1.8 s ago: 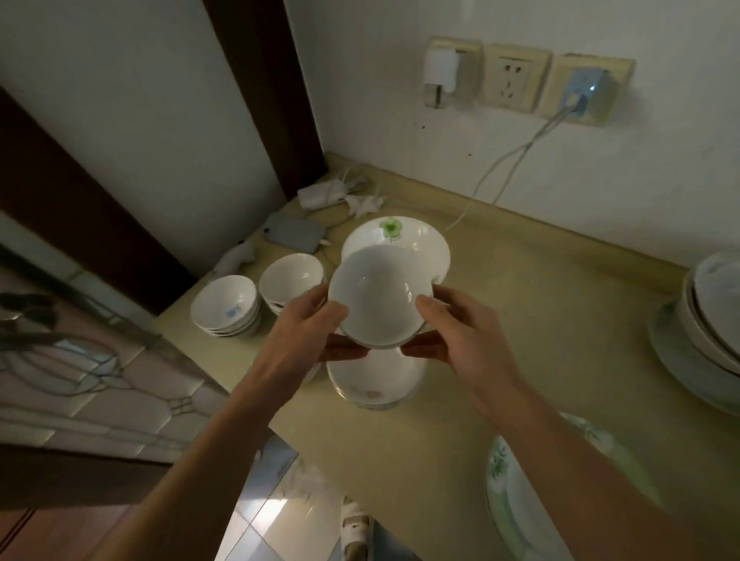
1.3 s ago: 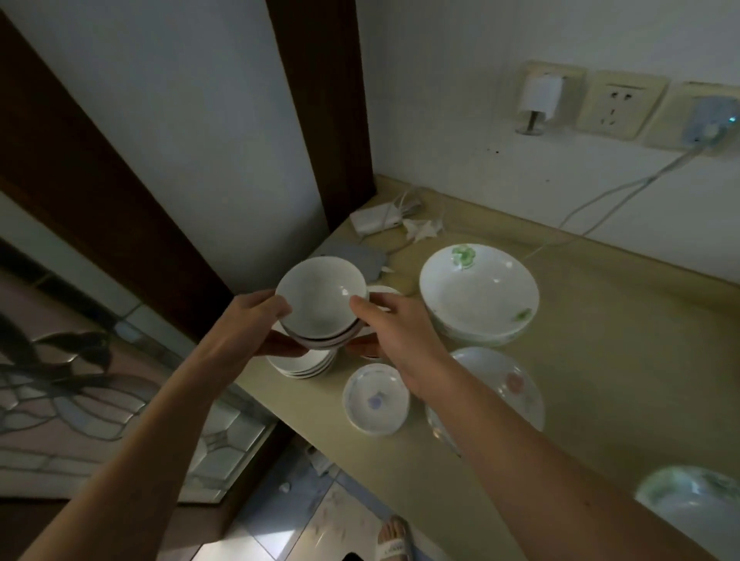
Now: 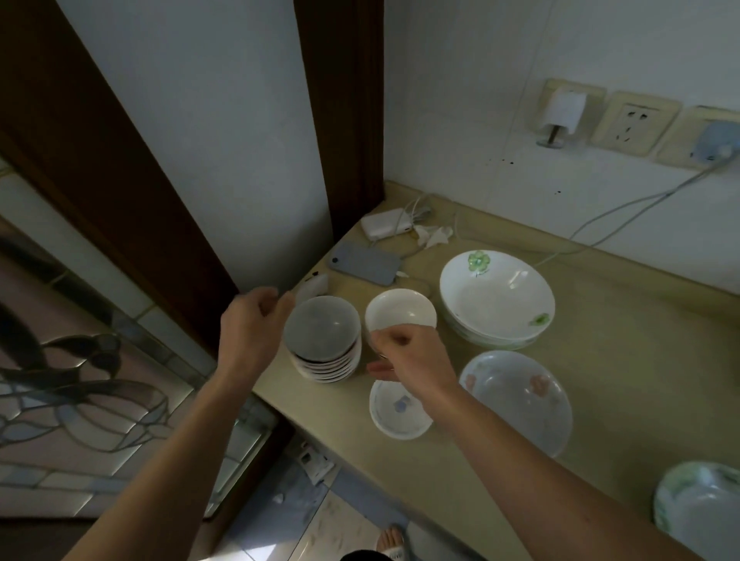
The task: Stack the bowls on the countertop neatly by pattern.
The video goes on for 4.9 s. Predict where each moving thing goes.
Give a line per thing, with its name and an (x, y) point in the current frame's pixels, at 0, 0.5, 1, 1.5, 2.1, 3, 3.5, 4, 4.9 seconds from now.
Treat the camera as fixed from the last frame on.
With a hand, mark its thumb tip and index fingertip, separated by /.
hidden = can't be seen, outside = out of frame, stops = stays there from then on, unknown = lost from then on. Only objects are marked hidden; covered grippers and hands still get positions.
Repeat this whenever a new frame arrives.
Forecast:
stack of pink-flower bowls: (520, 401) (520, 401) (520, 401) (529, 435) (528, 451) (523, 458) stops
green-rimmed plate: (705, 515) (705, 515) (705, 515) outside (693, 434) (686, 408) stops
large white bowl with green flowers: (497, 295) (497, 295) (497, 295) (497, 295) (497, 295) (497, 295) (493, 295) (558, 275) outside
left hand: (288, 292)/(284, 297) (489, 337)/(483, 341) (494, 357)/(485, 364) (522, 374)/(525, 374) (534, 391)/(540, 392) (466, 264)/(448, 249) (449, 264)/(448, 261) (502, 238)/(511, 226) (665, 474)/(692, 469)
right hand: (374, 332)/(372, 340) (567, 380)/(563, 382) outside outside (731, 491)/outside (615, 326)/(606, 317) (553, 325)/(543, 317) (633, 312)/(621, 302) outside

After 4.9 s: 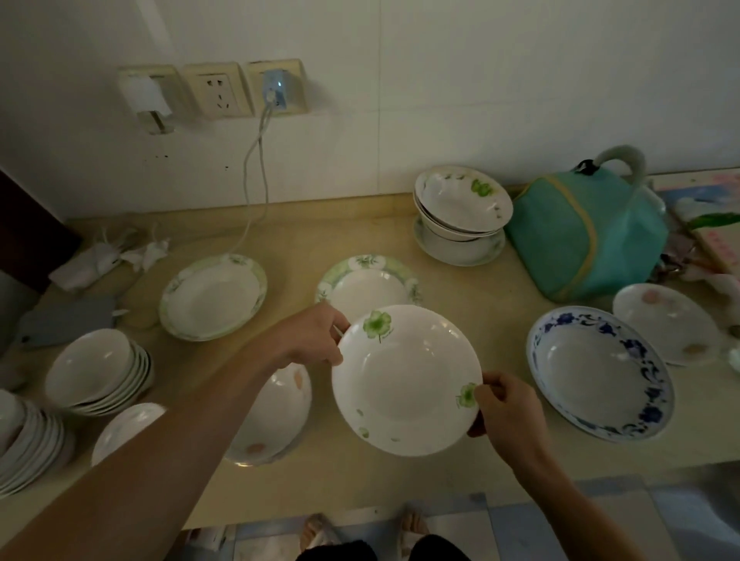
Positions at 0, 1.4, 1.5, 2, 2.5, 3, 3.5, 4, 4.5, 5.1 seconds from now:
green-rimmed plate: (369, 295) (369, 295) (369, 295) (368, 299) (347, 280) (347, 319) stops
large white bowl with green flowers: (406, 379) (420, 396) stops
green-rimmed plate: (213, 297) (213, 297) (213, 297) (213, 297) (213, 297) (213, 297) (203, 282) (201, 272) (295, 248) (345, 266)
small plain white dish: (214, 296) (214, 296) (214, 296) (214, 296) (214, 296) (214, 296) (216, 295) (218, 286) (307, 258) (350, 275)
left hand: (335, 361)/(356, 344) (344, 313)/(331, 302) (328, 296)/(315, 288) (324, 310)/(325, 311) (304, 286)/(306, 285) (169, 273)/(168, 280) (174, 290)/(167, 301) (175, 282)/(173, 282) (259, 260)/(252, 252) (303, 268)/(302, 267)
right hand: (479, 390)/(466, 386) (468, 334)/(470, 319) (447, 308)/(450, 294) (421, 305)/(421, 315) (392, 288)/(387, 291) (347, 260)/(342, 253) (265, 314)/(268, 314) (274, 297)/(267, 306) (364, 267)/(356, 262) (395, 277)/(395, 279)

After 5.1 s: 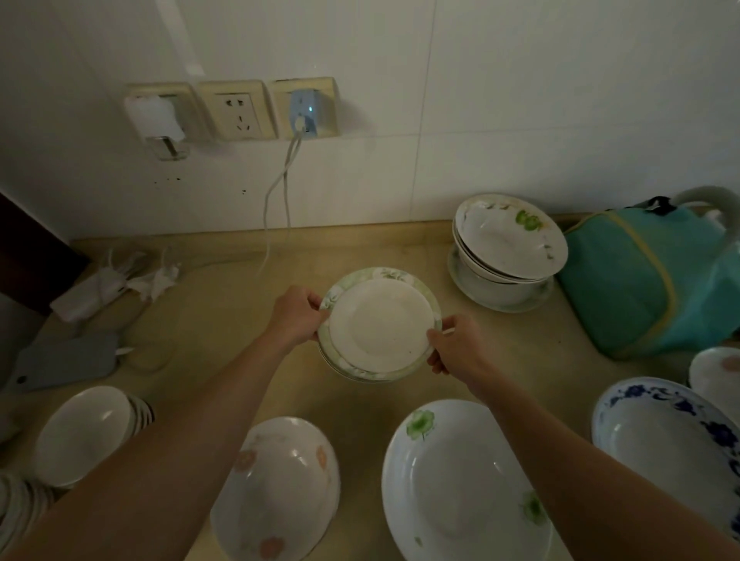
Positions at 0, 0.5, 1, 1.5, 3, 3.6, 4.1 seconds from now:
small plain white dish: (380, 323) (374, 325) (376, 324) (376, 325) (382, 328) (281, 302) (259, 340)
left hand: (327, 313)/(325, 311) (321, 319)/(318, 313) (320, 319)/(317, 313) (332, 313)/(326, 308) (337, 309)/(337, 320) (242, 326)/(243, 326) (232, 380)/(228, 372)
right hand: (432, 329)/(432, 331) (424, 327)/(429, 323) (423, 327)/(436, 314) (408, 336)/(436, 325) (417, 335)/(428, 323) (428, 325)/(422, 337) (420, 343)/(415, 340)

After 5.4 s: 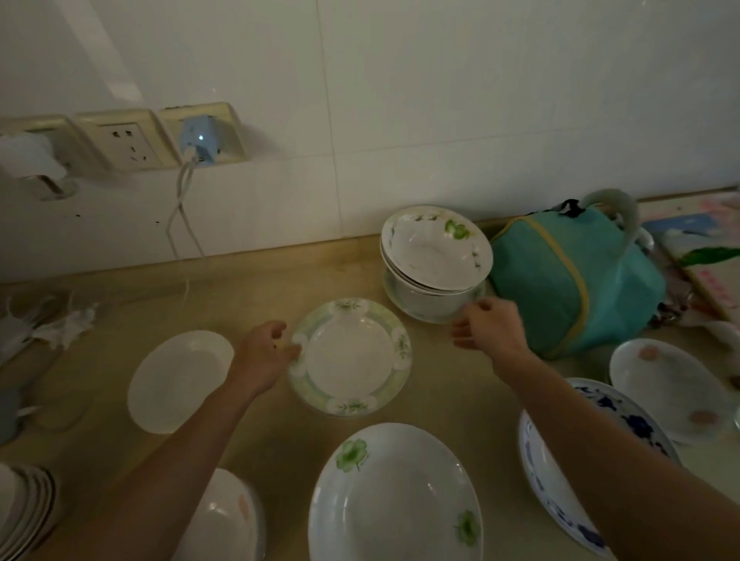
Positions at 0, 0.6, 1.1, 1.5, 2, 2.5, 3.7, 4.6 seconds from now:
bowl with green fruit pattern: (436, 248) (438, 247) (444, 237) (451, 229) (436, 205) (440, 221) (441, 239) (443, 238)
nested bowls with green fruit pattern: (428, 290) (428, 290) (428, 290) (428, 290) (428, 290) (435, 275) stops
left hand: (298, 346)/(283, 326) (396, 251)/(391, 248) (395, 237)/(402, 240) (398, 220)/(403, 229) (386, 239)/(395, 231) (391, 239)/(397, 229) (394, 253)/(394, 240) (395, 250)/(400, 249)
right hand: (471, 309)/(460, 314) (488, 260)/(485, 260) (497, 246)/(491, 256) (498, 238)/(498, 239) (505, 223)/(498, 244) (488, 243)/(487, 254) (494, 253)/(486, 252) (495, 246)/(493, 249)

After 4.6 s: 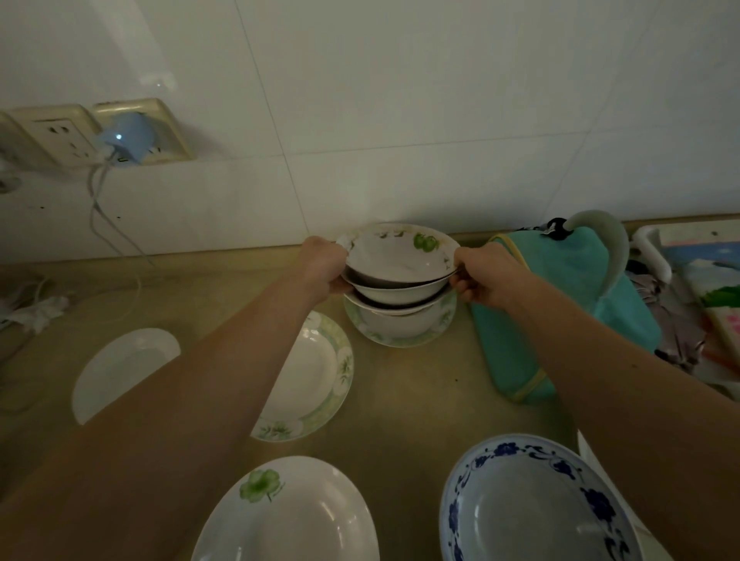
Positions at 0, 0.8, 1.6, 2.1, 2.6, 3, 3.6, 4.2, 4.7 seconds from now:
bowl with green fruit pattern: (397, 254) (393, 243) (396, 260) (397, 262) (401, 259) (353, 246) (207, 328) (67, 347) (126, 433)
nested bowls with green fruit pattern: (398, 295) (394, 296) (394, 307) (394, 309) (399, 312) (347, 318) (192, 414) (35, 443) outside
left hand: (340, 264)/(349, 263) (340, 271)/(346, 260) (347, 284)/(353, 270) (347, 255)/(340, 262) (344, 255)/(355, 260) (280, 251)/(292, 247) (129, 336)/(153, 318) (8, 366)/(35, 339) (22, 434)/(102, 407)
right hand: (458, 267)/(452, 272) (458, 252)/(451, 265) (460, 272)/(443, 271) (457, 272)/(444, 279) (463, 269)/(447, 274) (429, 244)/(413, 254) (294, 318)/(279, 328) (168, 344)/(146, 347) (251, 431)/(217, 445)

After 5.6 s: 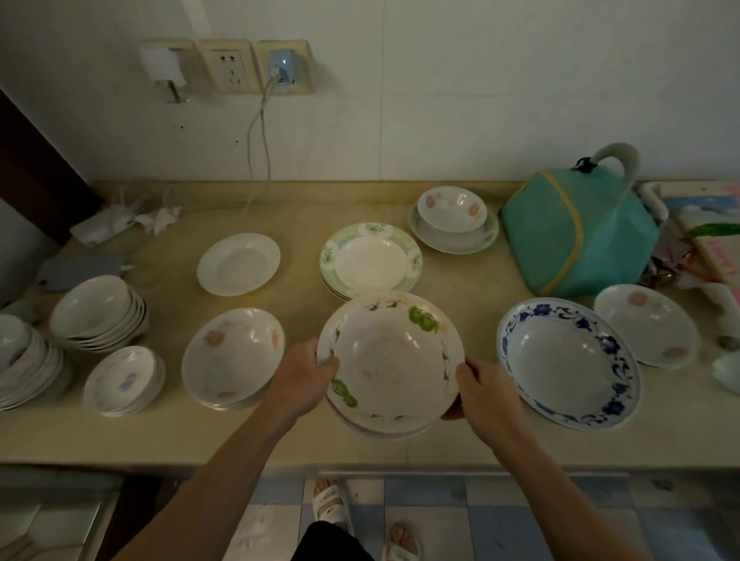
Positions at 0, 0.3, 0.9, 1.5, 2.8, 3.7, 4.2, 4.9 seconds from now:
bowl with green fruit pattern: (391, 360) (393, 364) (391, 364) (422, 368) stops
blue floral-rimmed bowl: (568, 363) (568, 363) (568, 363) (568, 363) (568, 349) (435, 315) (413, 351) (412, 354)
left hand: (335, 357)/(346, 358) (335, 364)/(346, 361) (338, 353)/(326, 337) (350, 331)/(357, 341) (505, 317)/(504, 320) (361, 300)/(365, 304) (356, 326)/(356, 328) (366, 331)/(357, 341)
right hand: (460, 367)/(442, 376) (461, 370)/(448, 390) (459, 374)/(442, 384) (532, 389)/(513, 392) (637, 371)/(625, 373) (507, 301)/(496, 306) (482, 339)/(470, 348) (486, 340)/(477, 357)

